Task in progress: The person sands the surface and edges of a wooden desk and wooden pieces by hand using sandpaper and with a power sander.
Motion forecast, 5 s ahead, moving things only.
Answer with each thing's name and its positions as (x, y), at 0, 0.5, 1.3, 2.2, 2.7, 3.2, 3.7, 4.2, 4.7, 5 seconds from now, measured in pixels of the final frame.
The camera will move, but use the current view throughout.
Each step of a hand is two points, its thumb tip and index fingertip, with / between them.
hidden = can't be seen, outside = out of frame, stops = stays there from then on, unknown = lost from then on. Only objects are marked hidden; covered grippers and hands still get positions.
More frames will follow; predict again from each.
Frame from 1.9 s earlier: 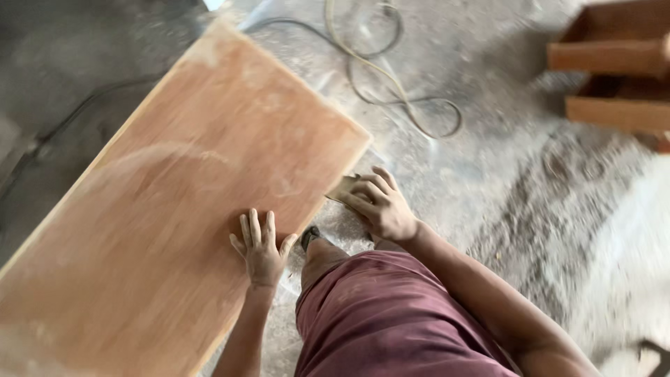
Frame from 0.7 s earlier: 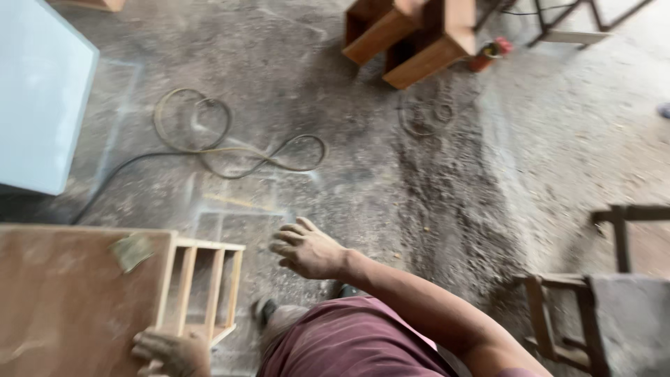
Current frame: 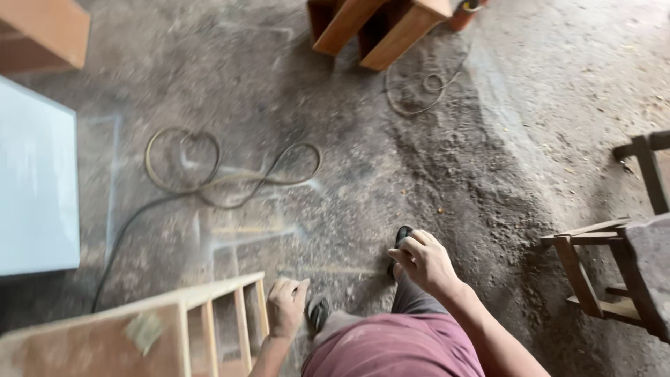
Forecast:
left hand: (304, 281)/(299, 287) (466, 140)/(468, 131) outside (511, 59)/(495, 63) outside outside outside outside/(641, 362) outside outside
right hand: (393, 252)/(404, 253) (526, 157)/(537, 164) outside outside outside outside outside/(667, 41) outside (564, 206)/(535, 187) outside/(298, 343)

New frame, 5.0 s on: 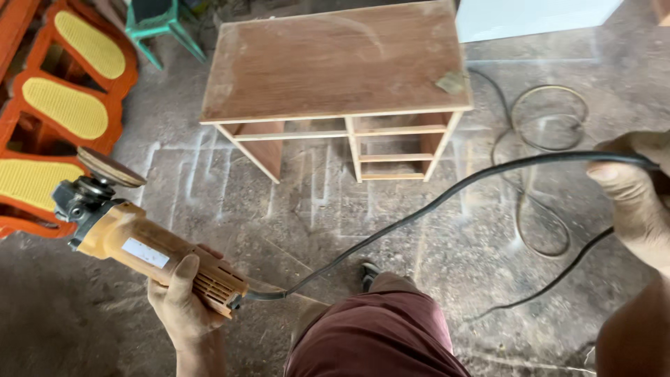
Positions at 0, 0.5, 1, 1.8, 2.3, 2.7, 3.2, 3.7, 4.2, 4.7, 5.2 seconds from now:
yellow power sander (angle grinder): (141, 243) (126, 107) (178, 114) (186, 128) (185, 139) (180, 130) (249, 123) (343, 109) (451, 107) (446, 92) (342, 102)
left hand: (192, 259)/(189, 245) (209, 177)/(199, 170) (200, 185)/(185, 152) (208, 194)/(205, 183) (213, 187)/(209, 167) (218, 186)/(211, 165) (276, 185)/(264, 159) (347, 180)/(338, 150) (419, 176)/(427, 140) (421, 162)/(424, 123) (333, 174)/(335, 139)
right hand: (588, 155)/(588, 165) (266, 165)/(275, 143) (202, 147)/(209, 150) (190, 149)/(195, 149) (201, 164)/(215, 155) (198, 158)/(213, 147) (257, 151)/(272, 145) (337, 144)/(352, 139) (430, 140)/(439, 143) (427, 128)/(435, 129) (337, 136)/(349, 137)

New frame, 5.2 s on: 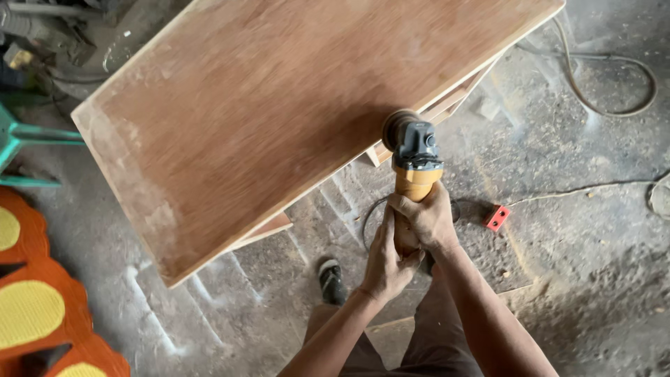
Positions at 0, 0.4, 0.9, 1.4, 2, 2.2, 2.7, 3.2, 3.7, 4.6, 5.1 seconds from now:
yellow power sander (angle grinder): (416, 181) (312, 253) (225, 324) (132, 360) (59, 181) (62, 162) (84, 195) (119, 267) (153, 329) (156, 350) (77, 211)
left hand: (421, 251)/(388, 199) (323, 315)/(288, 268) (237, 372)/(208, 335) outside/(120, 362) (42, 227)/(70, 194) (46, 208)/(69, 171) (59, 241)/(88, 206) (93, 310)/(123, 272) (122, 372)/(150, 332) outside/(145, 345) (69, 256)/(85, 222)
right hand: (393, 198)/(405, 183) (290, 272)/(305, 251) (204, 337)/(223, 309) (105, 370)/(137, 353) (36, 187)/(66, 185) (42, 165)/(68, 167) (62, 195)/(89, 201) (92, 265)/(120, 269) (132, 325)/(161, 326) (137, 342)/(166, 340) (46, 213)/(77, 210)

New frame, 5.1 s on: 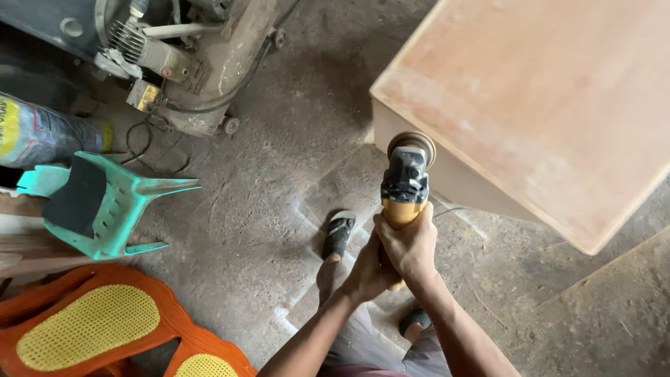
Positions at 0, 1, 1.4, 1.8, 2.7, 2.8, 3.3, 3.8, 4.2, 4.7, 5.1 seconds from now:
yellow power sander (angle grinder): (402, 207) (417, 212) (476, 257) (542, 312) outside outside outside outside outside outside outside
left hand: (408, 267)/(395, 224) (414, 269)/(409, 224) (469, 317)/(463, 266) (537, 373)/(527, 313) outside outside outside outside outside outside outside
right hand: (379, 217)/(410, 204) (394, 210)/(424, 209) (454, 255)/(485, 256) (520, 309)/(549, 307) outside outside outside outside outside outside outside

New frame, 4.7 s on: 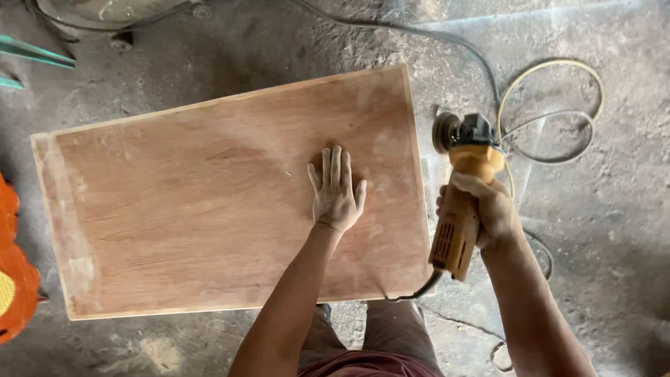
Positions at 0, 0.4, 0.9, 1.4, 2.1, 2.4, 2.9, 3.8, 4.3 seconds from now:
yellow power sander (angle grinder): (467, 188) (446, 109) (443, 130) (456, 224) (466, 337) (468, 374) (446, 356) outside outside
left hand: (364, 182)/(343, 152) (368, 182)/(347, 153) (368, 182)/(347, 152) (367, 180)/(346, 151) (365, 174)/(344, 146) (363, 174)/(344, 146) (352, 197)/(343, 169) (173, 297)/(160, 282) outside/(210, 339)
right hand: (458, 177)/(454, 174) (434, 96)/(430, 103) (432, 118)/(427, 125) (445, 212)/(441, 217) (455, 331)/(451, 328) (463, 364)/(455, 358) (444, 354)/(434, 345) outside outside

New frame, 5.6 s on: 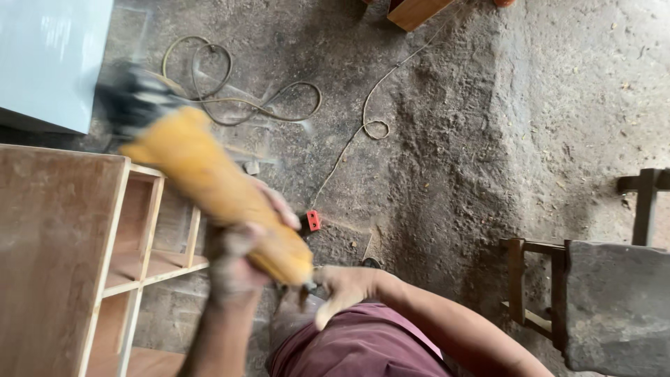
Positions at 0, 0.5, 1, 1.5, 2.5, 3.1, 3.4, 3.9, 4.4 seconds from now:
yellow power sander (angle grinder): (199, 168) (13, 311) (125, 213) outside outside (529, 22) (525, 30) (528, 20) (528, 20)
red extension socket box: (312, 221) (312, 221) (365, 200) (514, 82) (564, 44) stops
left hand: (261, 230)/(258, 183) outside (152, 195)/(130, 185) (429, 35)/(405, 6) outside (517, 41)/(512, 26) (514, 47)/(508, 31) (524, 1)/outside outside
right hand: (320, 309)/(295, 292) (463, 177)/(466, 190) outside outside (632, 41)/(643, 29) (541, 41)/(540, 43) (540, 32)/(539, 32) (536, 25)/(535, 24) (530, 29)/(529, 27)

